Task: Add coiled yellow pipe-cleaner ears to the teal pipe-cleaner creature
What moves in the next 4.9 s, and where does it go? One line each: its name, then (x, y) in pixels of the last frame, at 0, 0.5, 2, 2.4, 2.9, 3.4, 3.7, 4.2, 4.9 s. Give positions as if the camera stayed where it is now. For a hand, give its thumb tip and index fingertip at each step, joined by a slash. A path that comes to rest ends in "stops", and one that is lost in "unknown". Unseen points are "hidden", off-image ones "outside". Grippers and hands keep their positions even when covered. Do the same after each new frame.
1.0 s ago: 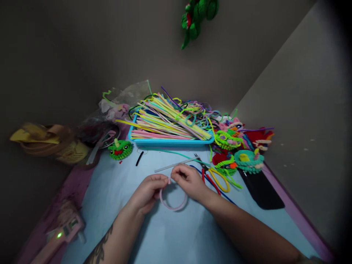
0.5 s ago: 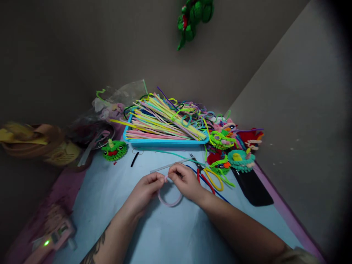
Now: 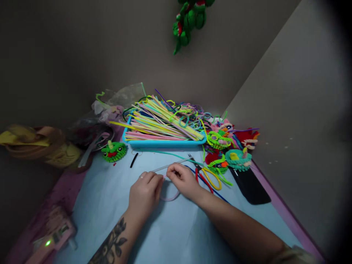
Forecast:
pale pink pipe-cleaner loop: (169, 199) (168, 208) (171, 203) (169, 205) (168, 205) (168, 206) (167, 202) (169, 205) (167, 202)
left hand: (162, 181)/(163, 180) (160, 182)/(162, 181) (161, 177)/(159, 179) (162, 182)/(162, 180) (163, 179)/(162, 186) (165, 181)/(160, 187) (163, 178)/(161, 181) (165, 180)/(163, 184) (159, 180)/(159, 184)

